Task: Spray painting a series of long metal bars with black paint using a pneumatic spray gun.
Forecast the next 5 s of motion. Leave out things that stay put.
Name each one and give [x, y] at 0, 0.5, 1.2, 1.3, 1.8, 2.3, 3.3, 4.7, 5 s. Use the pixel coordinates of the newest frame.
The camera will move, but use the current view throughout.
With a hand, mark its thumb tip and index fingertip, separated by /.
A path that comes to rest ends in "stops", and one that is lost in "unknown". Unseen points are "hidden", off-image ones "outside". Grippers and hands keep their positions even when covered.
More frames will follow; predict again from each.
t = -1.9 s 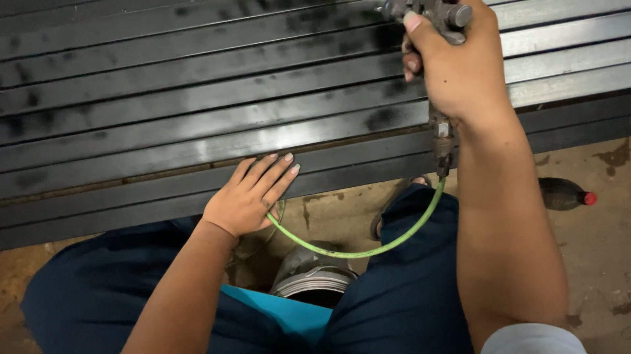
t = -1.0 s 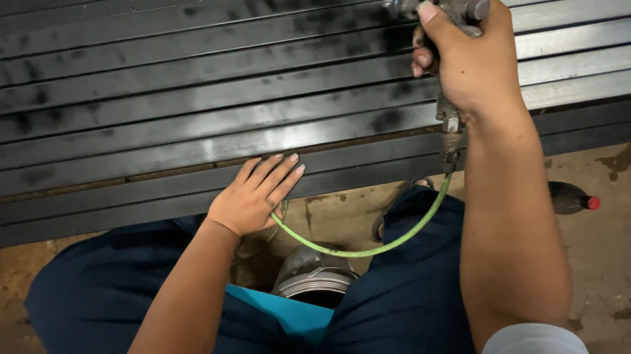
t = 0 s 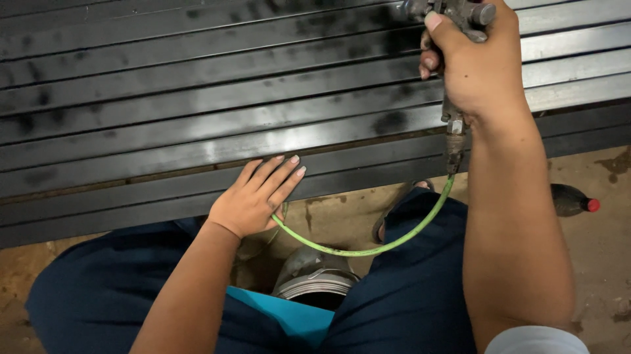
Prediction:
metal pneumatic spray gun with paint cup: [456, 18] [472, 16] [507, 12] [509, 12] [501, 11] [487, 12] [499, 9] [473, 12] [469, 13]
green air hose: [365, 253] [368, 248] [374, 242] [374, 241] [376, 243] [374, 248] [374, 242] [372, 255] [371, 255]
right hand: [436, 15]/[438, 12] [452, 10]/[453, 18] [486, 2]/[492, 12] [486, 2]/[493, 14] [481, 7]/[491, 5] [463, 7]/[468, 11] [479, 4]/[485, 6] [446, 10]/[454, 11] [443, 11]/[448, 7]

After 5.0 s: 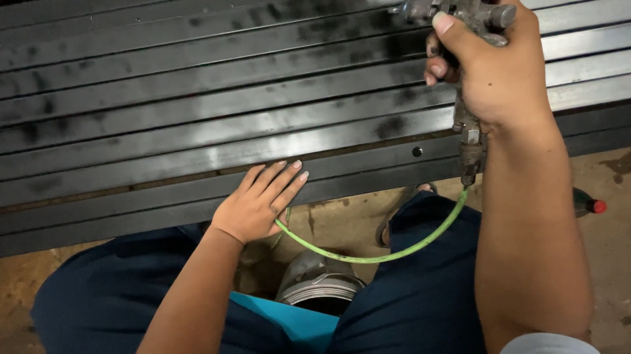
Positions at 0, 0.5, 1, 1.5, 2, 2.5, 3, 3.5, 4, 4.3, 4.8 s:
metal pneumatic spray gun with paint cup: [469, 18] [487, 20] [504, 21] [470, 31] [490, 27] [481, 31] [502, 32] [520, 28] [488, 34] [508, 30] [494, 22]
left hand: [287, 209]/[305, 176] [285, 209]/[304, 176] [283, 223]/[304, 177] [284, 207]/[304, 176] [286, 208]/[304, 176] [286, 209]/[304, 176] [286, 213]/[304, 176] [283, 221]/[304, 176] [286, 211]/[304, 176] stops
right hand: [443, 16]/[448, 12] [464, 16]/[471, 17] [482, 20]/[487, 13] [444, 37]/[454, 33] [468, 30]/[466, 8] [454, 37]/[464, 36] [479, 37]/outside [496, 30]/outside [465, 40]/outside [485, 38]/outside [481, 22]/outside

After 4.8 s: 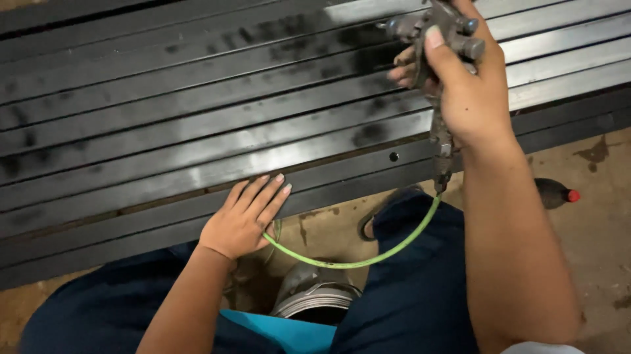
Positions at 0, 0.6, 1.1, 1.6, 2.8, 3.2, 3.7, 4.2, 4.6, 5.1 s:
metal pneumatic spray gun with paint cup: [444, 34] [452, 16] [430, 18] [402, 25] [447, 14] [423, 18] [414, 20] [443, 11] stops
green air hose: [355, 265] [357, 247] [357, 249] [355, 257] [358, 244] [357, 251] [356, 252] [357, 242] stops
right hand: [431, 35]/outside [436, 18]/outside [411, 22]/outside [384, 26]/outside [430, 16]/outside [405, 24]/[403, 4] [396, 26]/outside [426, 15]/[425, 2] stops

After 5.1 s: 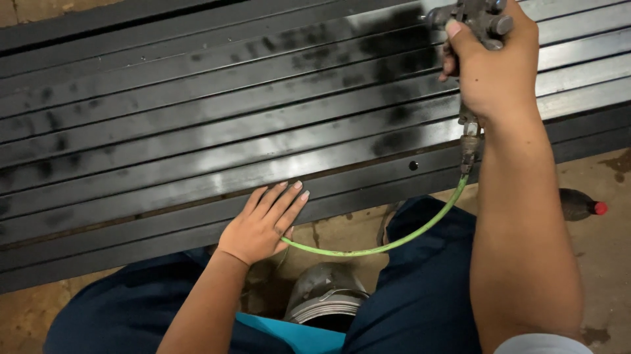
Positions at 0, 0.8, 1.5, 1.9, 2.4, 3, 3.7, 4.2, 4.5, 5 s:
metal pneumatic spray gun with paint cup: [476, 21] [444, 26] [424, 26] [432, 22] [416, 22] [430, 20] [427, 18] [439, 16] [434, 18] [428, 19]
green air hose: [377, 250] [373, 258] [368, 260] stops
right hand: [456, 23]/[456, 12] [425, 29]/[426, 20] [405, 30]/[402, 23] [414, 26]/[416, 26] [397, 23]/[400, 25] [411, 20]/[414, 23] [407, 20]/[408, 21] [420, 18]/[421, 15] [415, 21]/[419, 23] [409, 20]/[411, 18]

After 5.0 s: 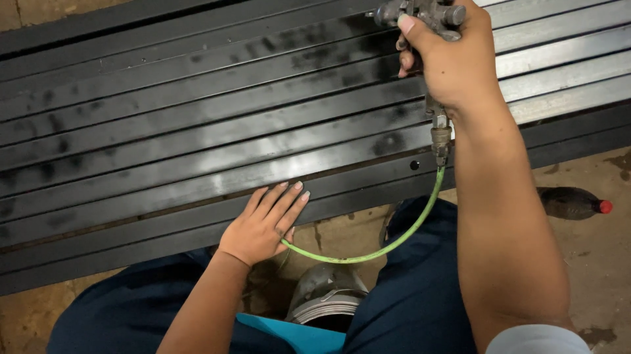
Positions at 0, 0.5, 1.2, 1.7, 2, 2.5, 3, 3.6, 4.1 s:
metal pneumatic spray gun with paint cup: [428, 17] [445, 15] [471, 11] [476, 12] [481, 11] [469, 12] [458, 14] [457, 15] [441, 20]
green air hose: [370, 257] [373, 251] [377, 244] [378, 243] [378, 243] [378, 246] [377, 250] [376, 250] [376, 257]
right hand: [408, 19]/[410, 16] [424, 13]/[430, 21] [448, 6]/[462, 18] [451, 6]/[461, 17] [456, 4]/[466, 12] [445, 6]/[458, 19] [434, 9]/[444, 21] [435, 9]/[440, 23] [417, 20]/[424, 27]

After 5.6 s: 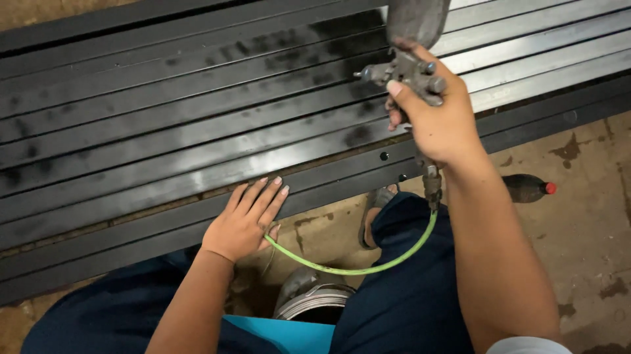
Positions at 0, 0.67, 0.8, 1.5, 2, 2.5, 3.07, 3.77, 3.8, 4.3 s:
metal pneumatic spray gun with paint cup: [412, 67] [450, 99] [440, 116] [380, 141] [331, 178] [302, 209] [339, 211] [347, 197] [347, 191] [321, 163]
green air hose: [355, 271] [337, 263] [349, 265] [302, 235] [281, 249] [271, 245] [260, 241] [251, 258] [251, 255] [226, 259]
dark plastic bottle with red cap: [524, 188] [524, 188] [524, 188] [524, 188] [524, 188] [479, 160] [510, 145] [607, 167] stops
left hand: [279, 223]/[286, 191] [272, 233]/[295, 184] [273, 243]/[297, 184] [378, 257]/[372, 248] [347, 227]/[343, 240] [314, 238]/[296, 235] [338, 251]/[331, 251] [329, 253]/[326, 250] [331, 248]/[328, 248] [310, 229]/[310, 230]
right hand: [392, 86]/[395, 43] [426, 126]/[448, 91] [409, 150]/[433, 119] [376, 177]/[390, 141] [504, 176]/[491, 181] [509, 145]/[524, 144] [510, 143]/[516, 151] unknown

